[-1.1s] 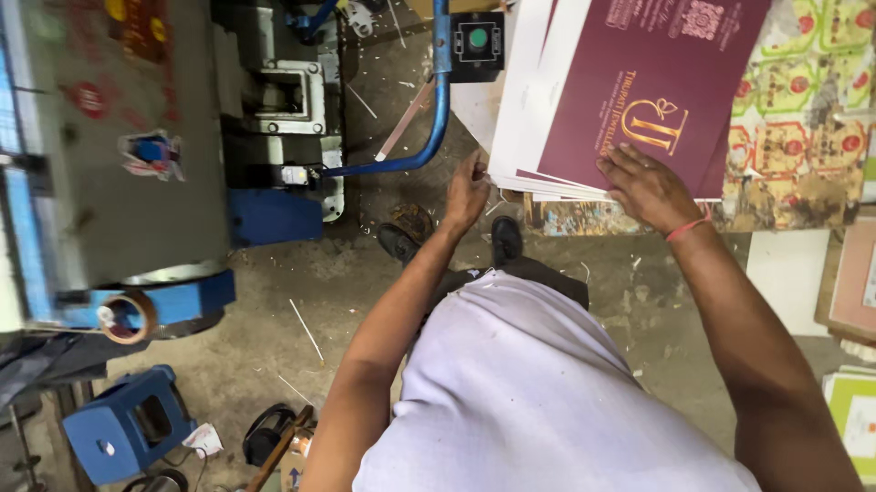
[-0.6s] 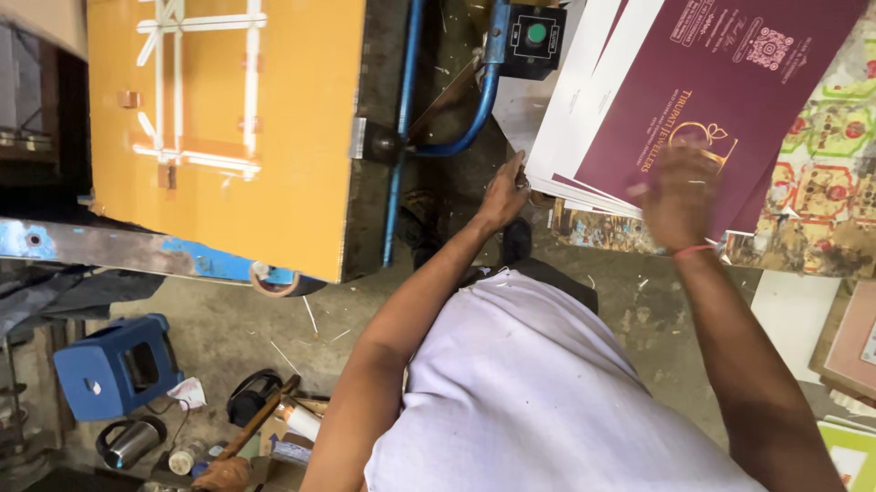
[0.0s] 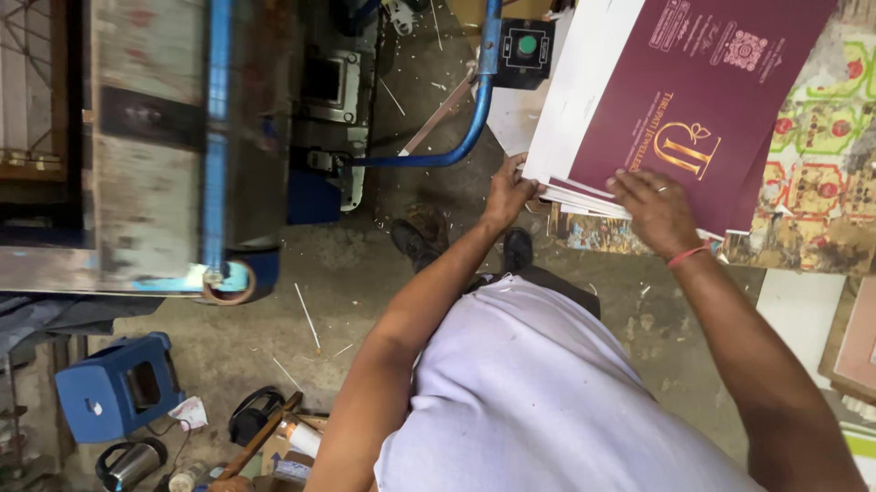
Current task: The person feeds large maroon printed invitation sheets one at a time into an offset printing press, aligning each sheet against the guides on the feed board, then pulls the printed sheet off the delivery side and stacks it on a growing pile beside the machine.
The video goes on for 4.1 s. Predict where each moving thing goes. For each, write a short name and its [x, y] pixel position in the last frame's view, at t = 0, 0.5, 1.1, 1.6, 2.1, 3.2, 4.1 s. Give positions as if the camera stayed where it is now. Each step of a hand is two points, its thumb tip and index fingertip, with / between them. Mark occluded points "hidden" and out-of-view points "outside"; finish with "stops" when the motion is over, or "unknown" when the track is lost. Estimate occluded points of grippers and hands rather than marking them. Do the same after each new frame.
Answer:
maroon printed sheet with gold logo: [684, 89] [668, 94] [701, 24] [676, 73] [682, 79] outside outside
maroon printed sheet with gold logo: hidden hidden hidden hidden hidden [711, 15] [687, 78]
left hand: [536, 179]/[534, 151] [539, 178]/[531, 142] [613, 122]/[616, 79] [538, 172]/[540, 156] [545, 192]/[546, 170] [223, 108]/[212, 79] outside
right hand: [636, 200]/[605, 177] [614, 205]/[586, 185] [662, 190]/[661, 161] [615, 205]/[628, 176] [549, 178]/[524, 155] [616, 199]/[620, 163] [632, 178]/[655, 157]

